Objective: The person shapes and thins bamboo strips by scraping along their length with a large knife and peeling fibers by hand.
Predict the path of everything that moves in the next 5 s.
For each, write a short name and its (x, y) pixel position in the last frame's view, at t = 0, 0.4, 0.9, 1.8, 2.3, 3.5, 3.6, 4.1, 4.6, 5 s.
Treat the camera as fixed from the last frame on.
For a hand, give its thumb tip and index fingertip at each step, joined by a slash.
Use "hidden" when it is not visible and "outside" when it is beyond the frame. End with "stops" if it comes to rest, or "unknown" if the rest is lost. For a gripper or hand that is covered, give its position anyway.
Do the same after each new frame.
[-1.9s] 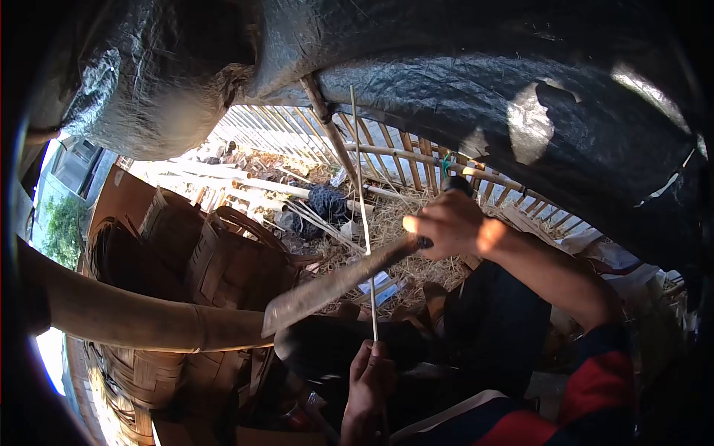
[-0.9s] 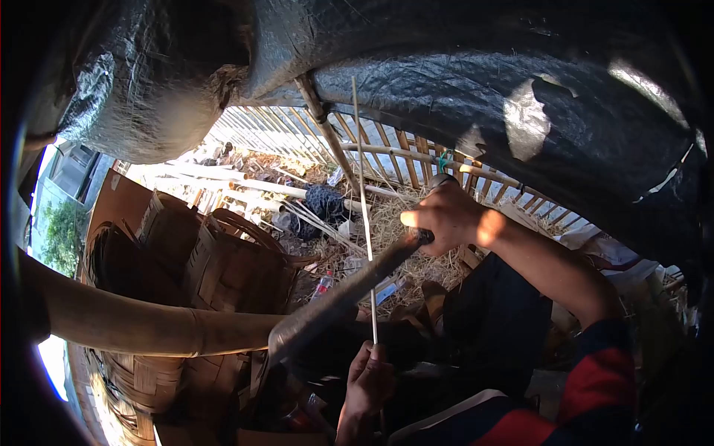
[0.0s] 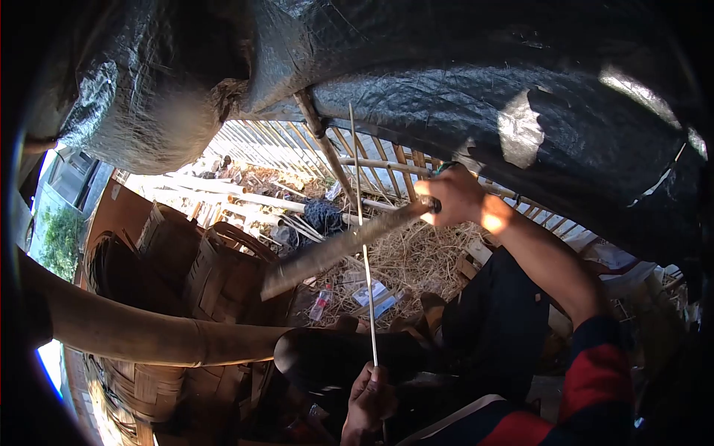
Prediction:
large machete-like knife: (357, 237) (365, 228) (355, 319) (366, 327) (352, 302) (296, 175) (293, 170) (269, 155) (251, 183) (256, 227)
thin bamboo strip: (370, 295) (372, 293) (354, 279) (370, 282) (354, 283) (327, 219) (321, 212) (311, 154) (248, 159) (185, 185)
left hand: (375, 372)/(380, 380) (368, 370)/(376, 376) (361, 340)/(366, 345) (374, 352)/(378, 360) (368, 358)/(371, 365) (336, 241)/(348, 235) (329, 232)/(343, 227) (325, 232)/(330, 229) (251, 226)/(239, 215) (160, 174)/(176, 173)
right hand: (426, 213)/(424, 199) (437, 205)/(436, 195) (413, 281)/(399, 261) (408, 271)/(400, 261) (411, 255)/(406, 241) (356, 234)/(366, 222) (348, 233)/(358, 221) (302, 214)/(308, 213) (292, 221)/(306, 212) (292, 242)/(300, 228)

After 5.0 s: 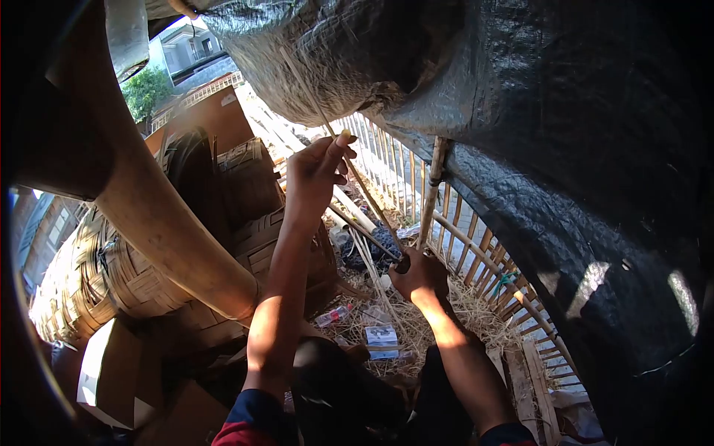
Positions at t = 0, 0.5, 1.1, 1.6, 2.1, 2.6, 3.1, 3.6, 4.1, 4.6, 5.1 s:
large machete-like knife: (368, 235) (366, 235) (353, 256) (444, 222) (538, 181) (547, 208) (388, 260) (366, 305) (408, 218) (362, 306) (373, 302)
thin bamboo strip: (344, 158) (326, 118) (404, 191) (383, 152) (426, 163) (536, 196) (448, 271) (423, 289) (408, 295) (412, 290) (416, 288)
left hand: (345, 136)/(354, 146) (303, 74)/(322, 80) (407, 220)/(407, 211) (378, 168)/(376, 156) (419, 174)/(419, 163) (532, 195)/(537, 184) (434, 296)/(436, 305) (413, 316)/(415, 308) (402, 307)/(412, 299) (403, 313)/(410, 307) (406, 317)/(411, 315)
right hand: (392, 270)/(404, 261) (394, 276)/(407, 268) (389, 296)/(399, 288) (442, 297)/(447, 286) (501, 257)/(508, 262) (493, 265)/(502, 269) (458, 290)/(469, 273) (439, 302)/(443, 289) (446, 281)/(453, 280) (428, 305)/(432, 291) (444, 303)/(448, 288)

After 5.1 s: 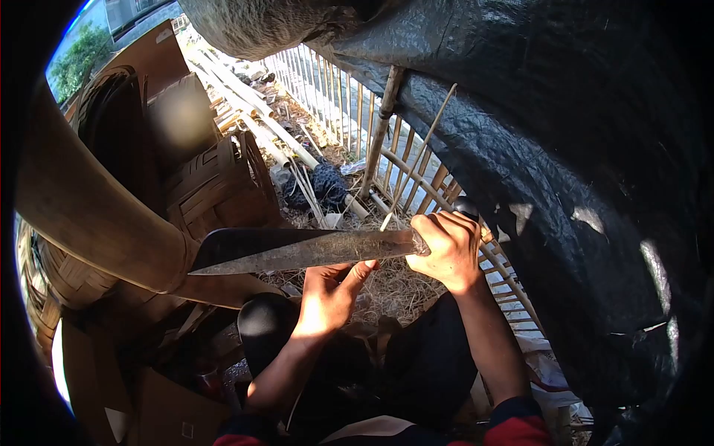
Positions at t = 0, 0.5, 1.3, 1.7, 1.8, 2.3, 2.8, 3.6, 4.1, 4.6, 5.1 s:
large machete-like knife: (329, 248) (377, 187) (364, 224) (375, 211) (393, 187) (374, 214) (419, 162) (453, 142) (444, 135) (445, 156) (487, 138)
thin bamboo strip: (382, 229) (378, 245) (376, 254) (374, 252) (370, 252) (387, 257) (385, 263) (390, 268) (383, 264) (387, 269) (383, 258)
left hand: (372, 266)/(377, 263) (376, 265)/(374, 245) (377, 263)/(376, 247) (375, 265)/(374, 246) (371, 264)/(372, 246) (387, 275)/(386, 256) (383, 274)/(385, 260) (390, 277)/(395, 265) (381, 274)/(387, 260) (384, 279)/(388, 265) (379, 265)/(387, 256)
right hand: (414, 247)/(420, 228) (450, 215)/(459, 206) (440, 229)/(449, 217) (450, 221)/(458, 212) (459, 210)/(466, 207) (445, 219)/(456, 212) (469, 201)/(478, 196) (482, 190)/(489, 187) (475, 192)/(482, 189) (484, 197)/(491, 190) (487, 199)/(493, 204)

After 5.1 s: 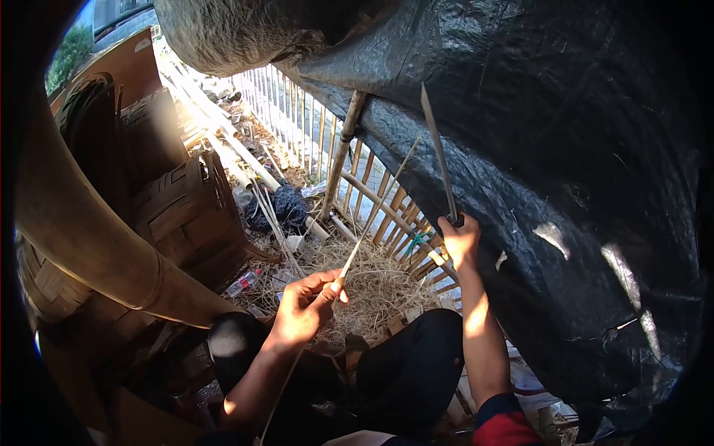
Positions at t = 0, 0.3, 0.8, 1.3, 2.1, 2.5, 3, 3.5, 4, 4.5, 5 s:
large machete-like knife: (441, 162) (415, 164) (421, 153) (451, 147) (297, 287) (341, 219) (317, 279) (348, 246) (353, 252) (364, 229) (385, 208)
thin bamboo strip: (341, 277) (347, 280) (349, 283) (354, 279) (351, 262) (355, 264) (375, 254) (369, 262) (378, 263) (372, 265) (370, 270)
left hand: (337, 283)/(345, 275) (346, 287)/(353, 278) (347, 291)/(355, 285) (351, 285)/(361, 279) (343, 287)/(348, 300) (349, 270)/(360, 278) (365, 275)/(367, 291) (366, 260)/(377, 267) (374, 265)/(382, 274) (370, 266)/(376, 275) (369, 270)/(373, 280)
right hand: (441, 219)/(447, 223) (442, 213)/(452, 211) (438, 205)/(446, 201) (443, 211)/(448, 216) (375, 274)/(378, 259) (409, 234)/(416, 231) (391, 263)/(397, 255) (414, 246)/(421, 237) (417, 249)/(423, 240) (420, 230)/(428, 228) (438, 226)/(445, 223)

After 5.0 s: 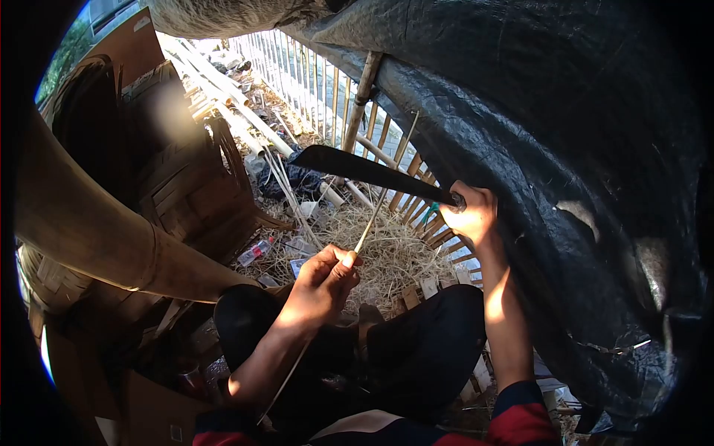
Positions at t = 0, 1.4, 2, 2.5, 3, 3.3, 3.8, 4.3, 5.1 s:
large machete-like knife: (385, 177) (385, 184) (423, 149) (424, 146) (432, 146) (432, 144) (448, 135) (480, 115) (335, 222)
thin bamboo strip: (355, 253) (349, 277) (363, 284) (365, 282) (370, 281) (374, 279) (372, 279) (368, 274) (356, 264)
left hand: (353, 254)/(359, 265) (351, 282)/(350, 287) (359, 290)/(360, 294) (362, 289)/(361, 293) (367, 288)/(368, 292) (371, 287)/(371, 291) (370, 284)/(369, 292) (371, 282)/(365, 283) (357, 274)/(365, 263)
right hand: (446, 201)/(453, 198) (449, 217)/(460, 213) (457, 200)/(465, 189) (457, 197)/(467, 189) (462, 187)/(471, 181) (463, 188)/(471, 180) (466, 186)/(475, 183) (449, 195)/(450, 181) (410, 249)/(422, 230)

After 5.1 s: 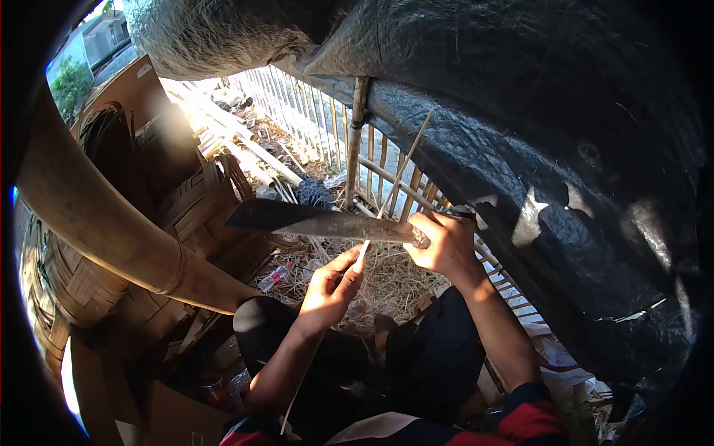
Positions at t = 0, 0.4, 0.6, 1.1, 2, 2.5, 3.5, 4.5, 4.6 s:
large machete-like knife: (340, 225) (330, 242) (348, 216) (365, 198) (390, 157) (419, 136) (344, 233) (324, 253) (331, 251)
thin bamboo strip: (360, 258) (352, 259) (357, 259) (360, 262) (349, 269) (347, 274) (339, 266) stops
left hand: (362, 265)/(369, 257) (353, 265)/(364, 265) (360, 264)/(370, 251) (362, 267)/(372, 253) (351, 272)/(362, 258) (348, 280)/(360, 265) (341, 268)/(350, 257) (335, 263)/(344, 277) (337, 264)/(348, 273)
right hand: (407, 242)/(414, 224) (400, 249)/(400, 225) (409, 239)/(416, 221) (429, 220)/(433, 214) (437, 199)/(444, 189) (446, 190)/(454, 181) (405, 244)/(409, 232) (394, 251)/(399, 240) (399, 247)/(406, 242)

